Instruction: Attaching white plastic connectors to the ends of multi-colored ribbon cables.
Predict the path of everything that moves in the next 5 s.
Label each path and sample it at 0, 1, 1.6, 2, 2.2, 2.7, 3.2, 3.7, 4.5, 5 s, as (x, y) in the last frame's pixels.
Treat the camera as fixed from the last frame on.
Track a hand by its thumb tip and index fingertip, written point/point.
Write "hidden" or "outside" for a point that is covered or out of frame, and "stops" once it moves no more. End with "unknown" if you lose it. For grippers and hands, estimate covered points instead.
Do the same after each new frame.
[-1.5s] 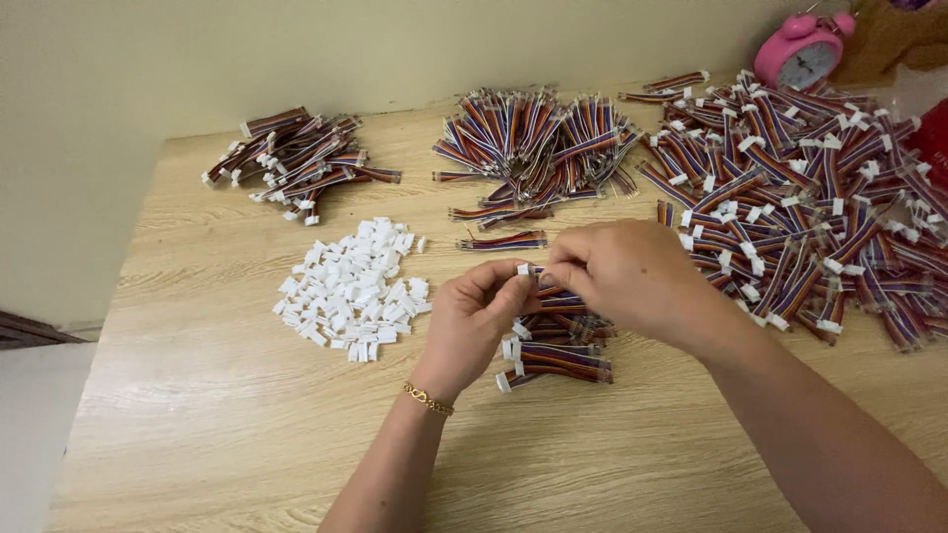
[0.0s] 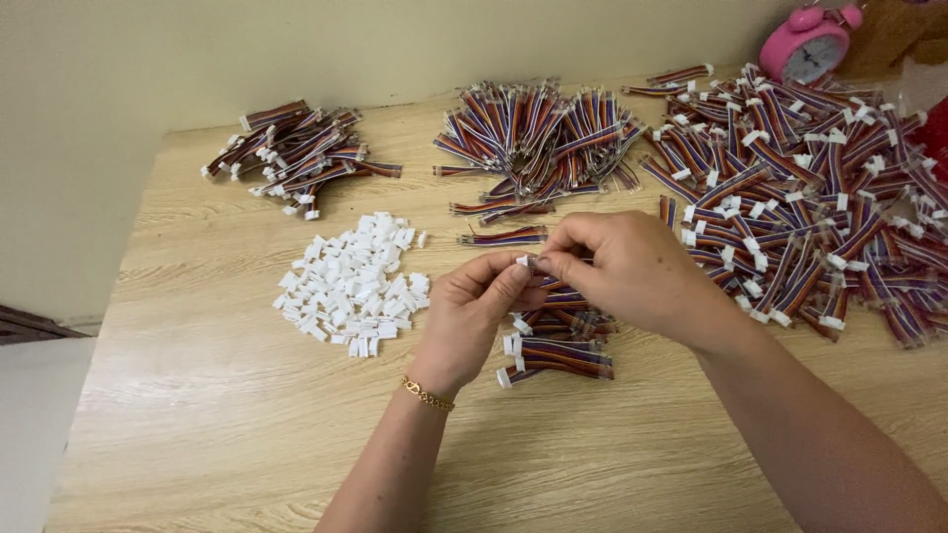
white plastic connector: (523, 262) (526, 264) (523, 266) (524, 270) (524, 272) (523, 277) (508, 277) (504, 279) hidden hidden
multi-colored ribbon cable: (541, 264) (543, 266) (546, 269) (546, 274) (544, 274) (540, 279) (540, 279) (546, 284) hidden hidden
multi-colored ribbon cable: (507, 237) (507, 237) (507, 237) (507, 237) (507, 237) (507, 237) (507, 237) (503, 237) (488, 230) (492, 219)
left hand: (515, 269)/(528, 258) (521, 272)/(532, 264) (517, 272)/(528, 261) (519, 276)/(532, 266) (519, 278)/(529, 264) (518, 284)/(528, 270) (496, 280)/(508, 269) (504, 290)/(501, 275) (507, 244)/(502, 206) (521, 246)/(524, 245)
right hand: (551, 262)/(551, 268) (555, 264)/(554, 272) (573, 260)/(562, 283) (567, 266)/(561, 291) (559, 267)/(566, 289) (548, 275)/(569, 293) (561, 269)/(563, 287) (538, 238)/(533, 225) (536, 222)/(527, 227) (528, 252)/(522, 252)

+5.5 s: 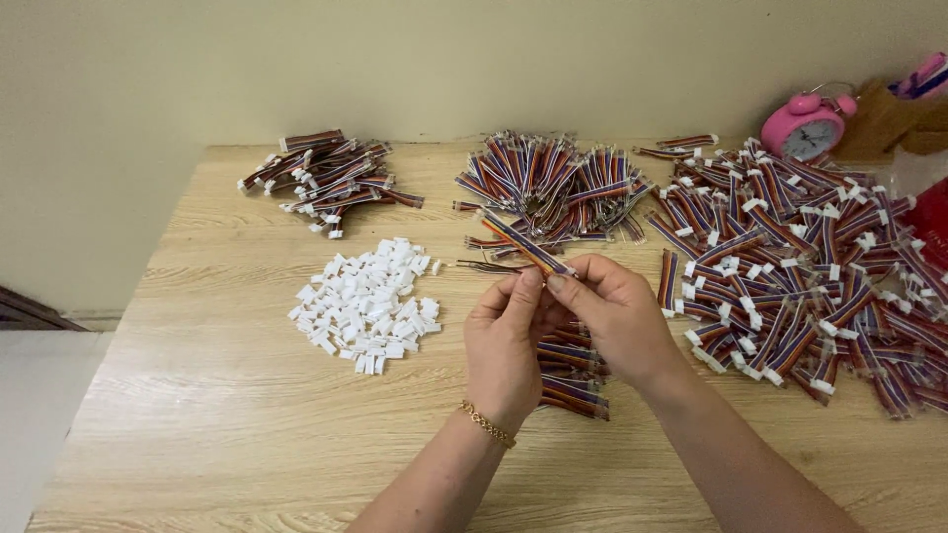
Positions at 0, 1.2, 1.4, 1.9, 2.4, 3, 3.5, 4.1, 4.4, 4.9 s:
multi-colored ribbon cable: (527, 247) (534, 247) (530, 253) (535, 263) (526, 271) (524, 275) (529, 288) (547, 276) (550, 268) (542, 283)
left hand: (529, 270)/(540, 282) (548, 274)/(552, 273) (542, 275)/(548, 278) (541, 277)/(546, 281) (477, 250)/(487, 251) (541, 266)/(545, 299) (483, 254)/(501, 250) (535, 266)/(542, 254) (546, 280)/(550, 272) (541, 277)/(547, 267)
right hand: (551, 276)/(545, 281) (559, 280)/(554, 299) (557, 284)/(555, 304) (556, 293)/(547, 300) (553, 291)/(548, 303) (549, 297)/(548, 312) (556, 300)/(554, 315) (563, 290)/(550, 298) (569, 283)/(553, 292) (559, 296)/(543, 293)

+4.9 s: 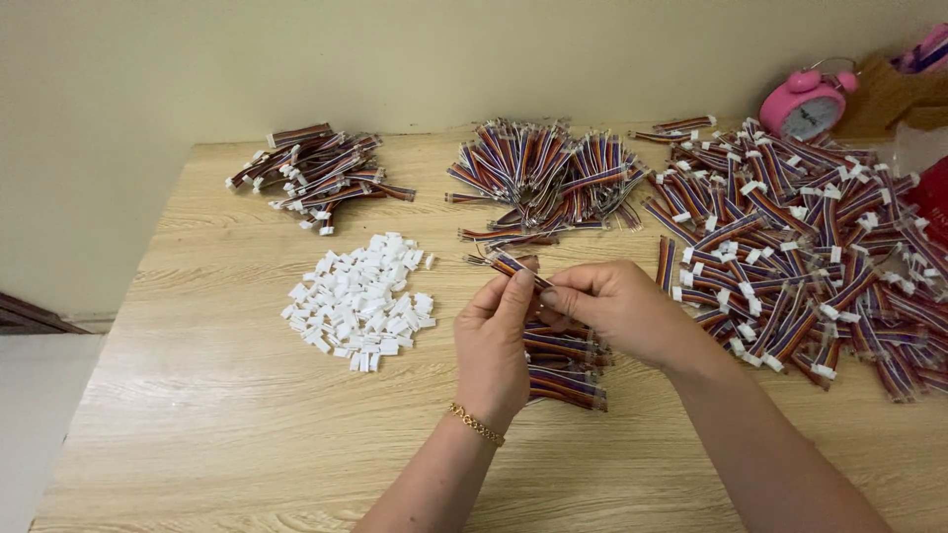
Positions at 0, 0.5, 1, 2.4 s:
left hand: (532, 274)/(538, 264) (527, 273)/(528, 262) (534, 276)/(537, 270) (443, 263)/(438, 260)
right hand: (551, 293)/(535, 290) (553, 298)/(541, 304) (549, 292)/(533, 289) (521, 293)/(521, 305)

